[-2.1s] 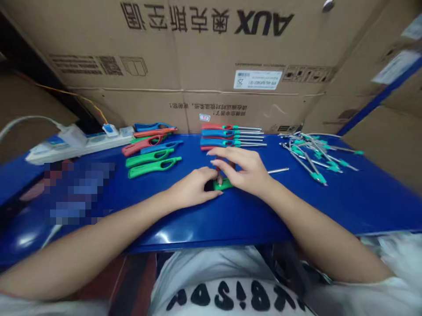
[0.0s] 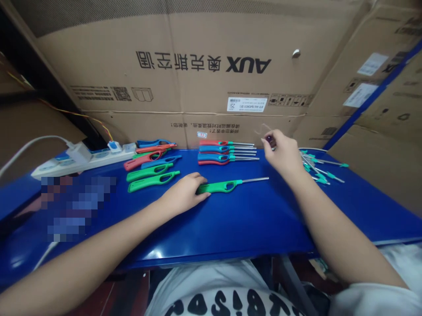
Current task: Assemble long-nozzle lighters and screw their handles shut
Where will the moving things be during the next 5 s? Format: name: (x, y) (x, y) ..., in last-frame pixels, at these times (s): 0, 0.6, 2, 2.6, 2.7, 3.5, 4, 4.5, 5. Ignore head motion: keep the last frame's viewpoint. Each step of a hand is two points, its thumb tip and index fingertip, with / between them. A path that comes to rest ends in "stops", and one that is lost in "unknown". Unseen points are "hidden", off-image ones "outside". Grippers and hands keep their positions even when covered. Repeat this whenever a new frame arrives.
green long-nozzle lighter: (224, 186) (220, 156) stops
small red-handled screwdriver: (271, 141) (277, 150) (266, 164) hidden hidden hidden hidden hidden hidden
left hand: (208, 193)/(208, 185) (203, 158)/(204, 155) (206, 157)/(204, 153) (205, 157)/(204, 152) (205, 157)/(204, 153) (203, 156)/(202, 152) (203, 156)/(202, 151) (182, 169)/(179, 163) (147, 185)/(155, 180)
right hand: (263, 142)/(263, 140) (272, 152)/(270, 152) (263, 168)/(262, 167) (255, 164)/(252, 160) (255, 164)/(252, 159) (253, 163)/(251, 157) (251, 163)/(249, 158) (257, 152)/(251, 150) (249, 159)/(241, 155)

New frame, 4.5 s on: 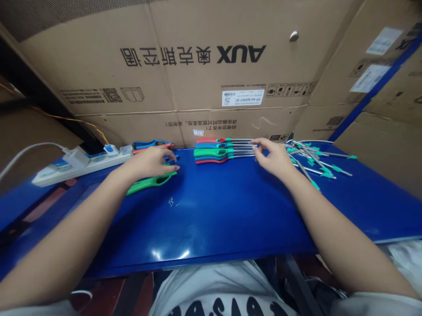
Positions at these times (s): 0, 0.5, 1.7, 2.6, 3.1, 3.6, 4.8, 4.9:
green handle shell half: (152, 182) (151, 181) (212, 182) stops
green handle shell half: (152, 184) (152, 183) (213, 185) (220, 198) (222, 198) (220, 194) (212, 194) (212, 194)
left hand: (178, 169)/(175, 163) (143, 187)/(151, 182) (207, 189)/(209, 178) (208, 187)/(206, 177) (220, 213)/(215, 196) (211, 200)/(211, 192) (211, 180)/(211, 164) (211, 177)/(210, 165)
right hand: (255, 148)/(249, 145) (247, 156)/(239, 151) (228, 188)/(230, 186) (232, 192)/(245, 190) (293, 157)/(293, 154) (302, 166)/(303, 164) (237, 180)/(238, 179) (237, 183)/(239, 181)

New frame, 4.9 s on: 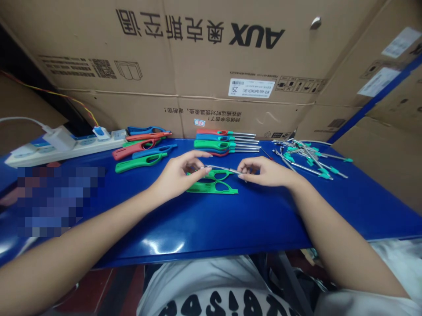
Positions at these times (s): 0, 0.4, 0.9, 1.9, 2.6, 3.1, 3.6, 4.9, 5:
metal nozzle tube with teal tip and wires: (237, 173) (240, 183) (242, 191) (244, 189) (258, 188) (269, 188) (268, 187) hidden hidden
left hand: (213, 170)/(212, 158) (214, 175)/(210, 175) (211, 187)/(211, 186) (211, 186)/(213, 185) (209, 184)/(212, 184) (208, 186)/(209, 185) (207, 188)/(208, 187) (207, 188)/(208, 187) (205, 191)/(210, 186)
right hand: (238, 178)/(239, 177) (242, 186)/(240, 188) (244, 196)/(247, 194) (238, 195)/(237, 187) (222, 192)/(220, 189) (222, 191)/(221, 188) (221, 191)/(221, 188) (225, 192)/(229, 188) (225, 192)/(229, 188)

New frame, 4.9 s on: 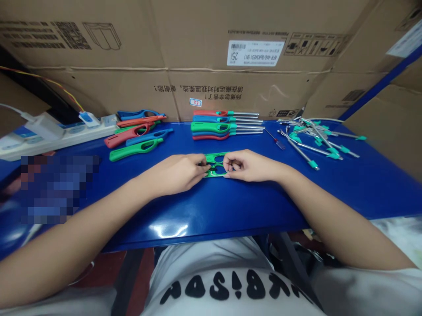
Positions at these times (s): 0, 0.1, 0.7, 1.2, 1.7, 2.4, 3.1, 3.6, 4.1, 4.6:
metal nozzle tube with teal tip and wires: hidden hidden (272, 161) (272, 160) (274, 159) hidden hidden hidden hidden (254, 169)
left hand: (206, 174)/(208, 173) (204, 177)/(210, 171) (207, 180)/(215, 169) (209, 179)/(215, 173) stops
right hand: (226, 177)/(229, 173) (226, 177)/(229, 173) (223, 170)/(227, 172) (227, 170)/(228, 173) (229, 172)/(227, 173) (229, 171)/(231, 172) (232, 170)/(231, 173) (231, 171)/(230, 173) (231, 177)/(229, 175) (278, 122)/(275, 120)

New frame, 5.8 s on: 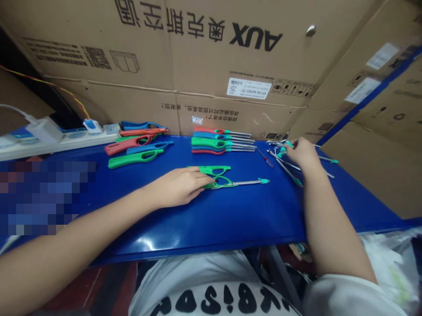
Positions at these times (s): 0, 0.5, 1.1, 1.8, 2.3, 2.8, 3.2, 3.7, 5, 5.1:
green handle shell half: (216, 183) (213, 184) (213, 185) (207, 187) stops
small teal plastic trigger piece: (289, 145) (239, 170) (232, 175) (217, 184) stops
right hand: (283, 147)/(285, 146) (240, 159)/(247, 169) (236, 177)/(239, 179) (224, 184)/(224, 187) stops

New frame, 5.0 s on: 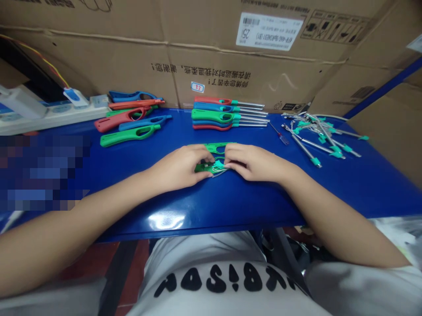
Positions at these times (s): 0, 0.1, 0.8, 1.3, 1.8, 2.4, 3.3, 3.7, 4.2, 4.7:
left hand: (211, 173)/(214, 165) (211, 173)/(213, 165) (211, 174)/(213, 161) (214, 173)/(219, 166) (221, 170)/(219, 168) (219, 168)/(220, 167) (213, 162)/(217, 165) (211, 168)/(217, 163) (209, 171)/(216, 170) (210, 171)/(217, 171)
right hand: (227, 165)/(229, 170) (227, 165)/(229, 170) (231, 168)/(231, 174) (224, 173)/(222, 158) (226, 170)/(220, 165) (227, 170)/(221, 165) (227, 167)/(218, 156) (235, 163)/(228, 159) (234, 167)/(232, 165) (234, 168)/(234, 165)

